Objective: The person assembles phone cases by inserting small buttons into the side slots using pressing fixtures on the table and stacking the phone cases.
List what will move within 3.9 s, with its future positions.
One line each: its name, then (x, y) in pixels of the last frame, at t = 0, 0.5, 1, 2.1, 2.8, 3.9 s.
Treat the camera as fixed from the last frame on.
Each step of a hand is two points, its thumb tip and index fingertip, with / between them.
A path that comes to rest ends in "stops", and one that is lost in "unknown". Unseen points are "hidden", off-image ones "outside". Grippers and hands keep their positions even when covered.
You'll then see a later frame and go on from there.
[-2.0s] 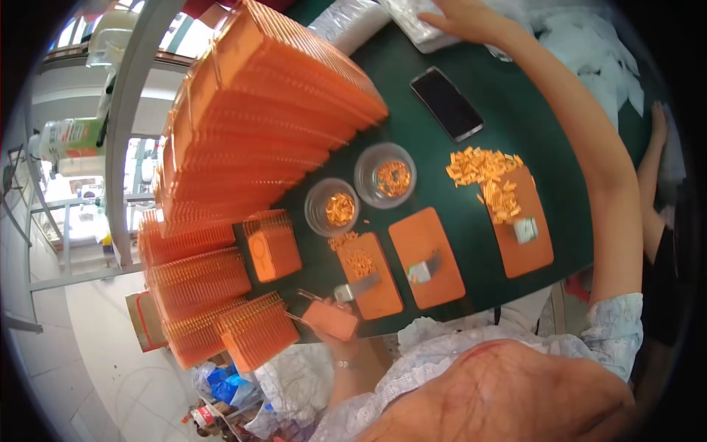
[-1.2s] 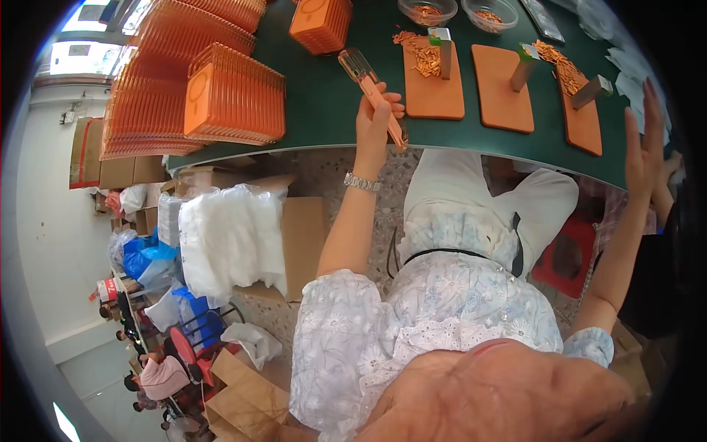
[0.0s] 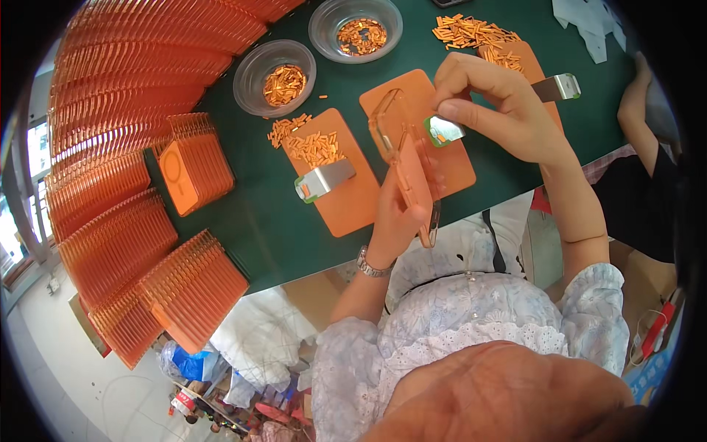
orange phone case with clear frame: (407, 169) (407, 163) (434, 165) (395, 228) (305, 207) (324, 201)
left hand: (423, 208)/(418, 143) (426, 197)/(425, 152) (465, 190)/(437, 147) (408, 253)/(384, 178) (327, 243)/(305, 179) (345, 231)/(332, 179)
right hand: (444, 116)/(449, 113) (426, 127)/(449, 124) (425, 105)/(440, 115) (462, 127)/(441, 103) (320, 171)/(319, 165) (307, 179)/(323, 169)

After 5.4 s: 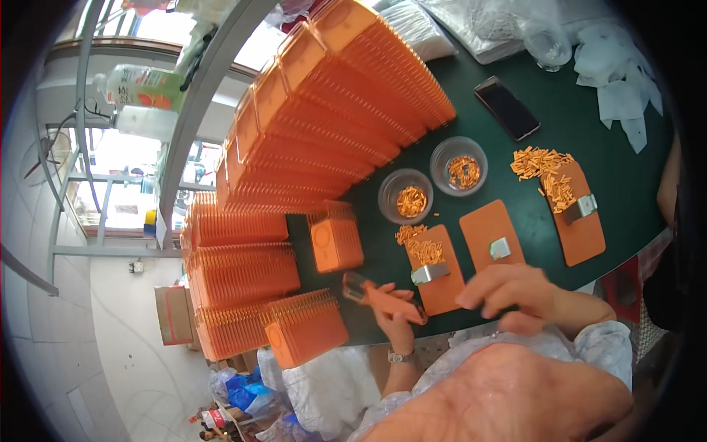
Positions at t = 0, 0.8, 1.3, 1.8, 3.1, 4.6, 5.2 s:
orange phone case with clear frame: (386, 301) (356, 310) (368, 295) (373, 303) stops
clear plastic bag with handwriting: (475, 15) (475, 15) outside outside (603, 401) hidden (631, 402)
left hand: (397, 305)/(379, 284) (348, 314)/(350, 303) (390, 296)/(351, 306) (370, 322)/(360, 317) unknown
right hand: (496, 326)/(490, 313) (520, 6)/(504, 4) outside unknown

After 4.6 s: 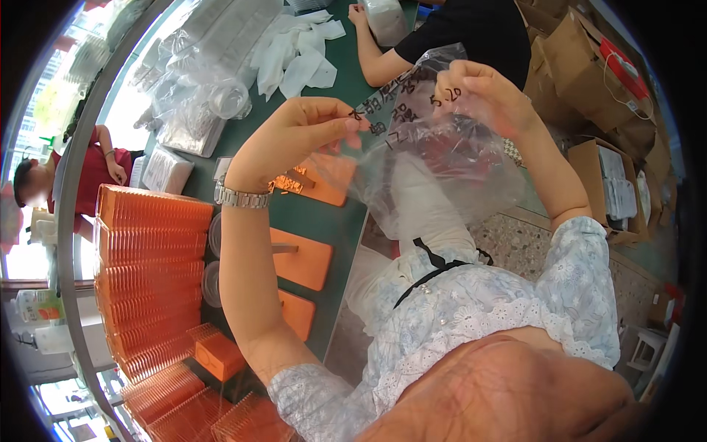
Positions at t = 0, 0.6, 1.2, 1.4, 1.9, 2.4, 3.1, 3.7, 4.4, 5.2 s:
clear plastic bag with handwriting: (433, 144) (427, 156) (424, 189) (375, 190) (402, 193) hidden hidden hidden hidden hidden
left hand: (356, 124)/(362, 130) (354, 129)/(367, 145) (372, 145)/(361, 135) (371, 188)/(341, 158) (376, 225)/(382, 231) (372, 226)/(378, 236) stops
right hand: (468, 76)/(468, 98) (477, 58)/(470, 77) (460, 149)/(440, 137) (403, 101)/(385, 102) (207, 119)/(197, 123) (166, 181)/(160, 184) (169, 169)/(161, 170) (160, 176)/(153, 178) (167, 166)/(161, 167) (164, 167)/(158, 168)

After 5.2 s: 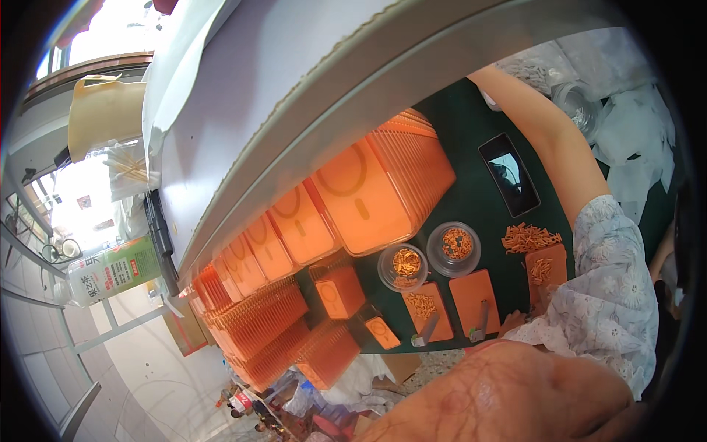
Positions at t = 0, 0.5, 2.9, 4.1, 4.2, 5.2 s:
orange phone case with clear frame: (380, 329) (380, 329) (375, 320) (387, 318) (387, 318) (402, 326)
right hand: (410, 33)/(397, 24) (537, 108)/(525, 93) (561, 365)/(565, 357) (440, 276)/(439, 269) (439, 272)/(439, 264) (416, 336)/(423, 330)

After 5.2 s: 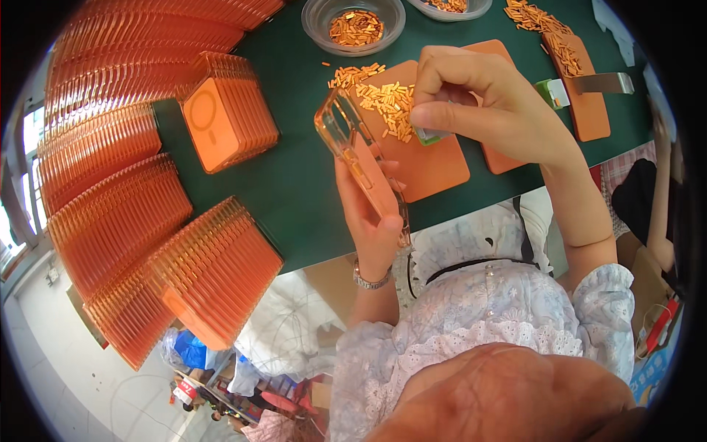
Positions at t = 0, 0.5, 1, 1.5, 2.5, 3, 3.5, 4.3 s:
orange phone case with clear frame: (363, 166) (392, 159) (418, 150) (429, 161) (484, 233) (414, 369) (160, 336) (168, 346)
left hand: (397, 215)/(341, 143) (420, 202)/(365, 130) (453, 189)/(390, 120) (463, 193)/(393, 131) (506, 350)/(521, 195) (454, 398)/(289, 283) (184, 322)/(139, 329) (172, 312)/(123, 337)
right hand: (423, 123)/(433, 116) (421, 133)/(439, 118) (406, 106)/(415, 110) (400, 110)/(436, 111) (559, 194)/(538, 190) (528, 175)/(522, 176) (506, 192)/(509, 195) (513, 198)/(515, 200)

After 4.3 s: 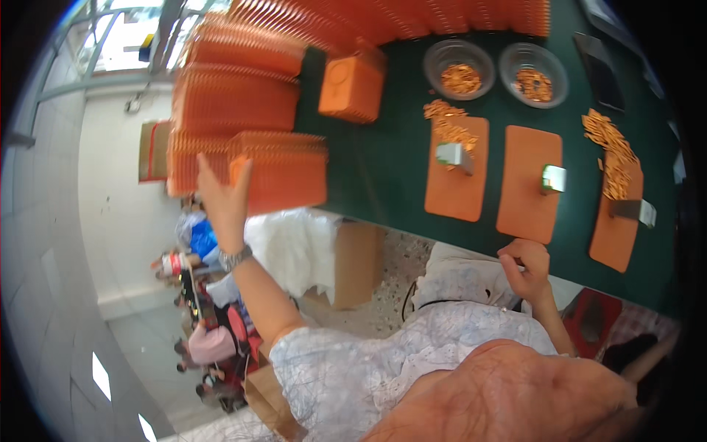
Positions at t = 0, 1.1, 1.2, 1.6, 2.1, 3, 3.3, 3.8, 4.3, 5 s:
orange phone case with clear frame: (337, 82) (328, 64) (330, 63) (327, 69) (326, 68) (319, 67) (334, 69) (327, 71) (326, 69) (332, 74)
left hand: (248, 164)/(201, 156) (362, 67)/(330, 54) (361, 71)/(330, 57) (358, 75)/(325, 60) (355, 76)/(317, 60) (336, 79)/(295, 61) (356, 79)/(309, 62) (351, 84)/(305, 67) (355, 80)/(308, 63) (358, 86)/(313, 67)

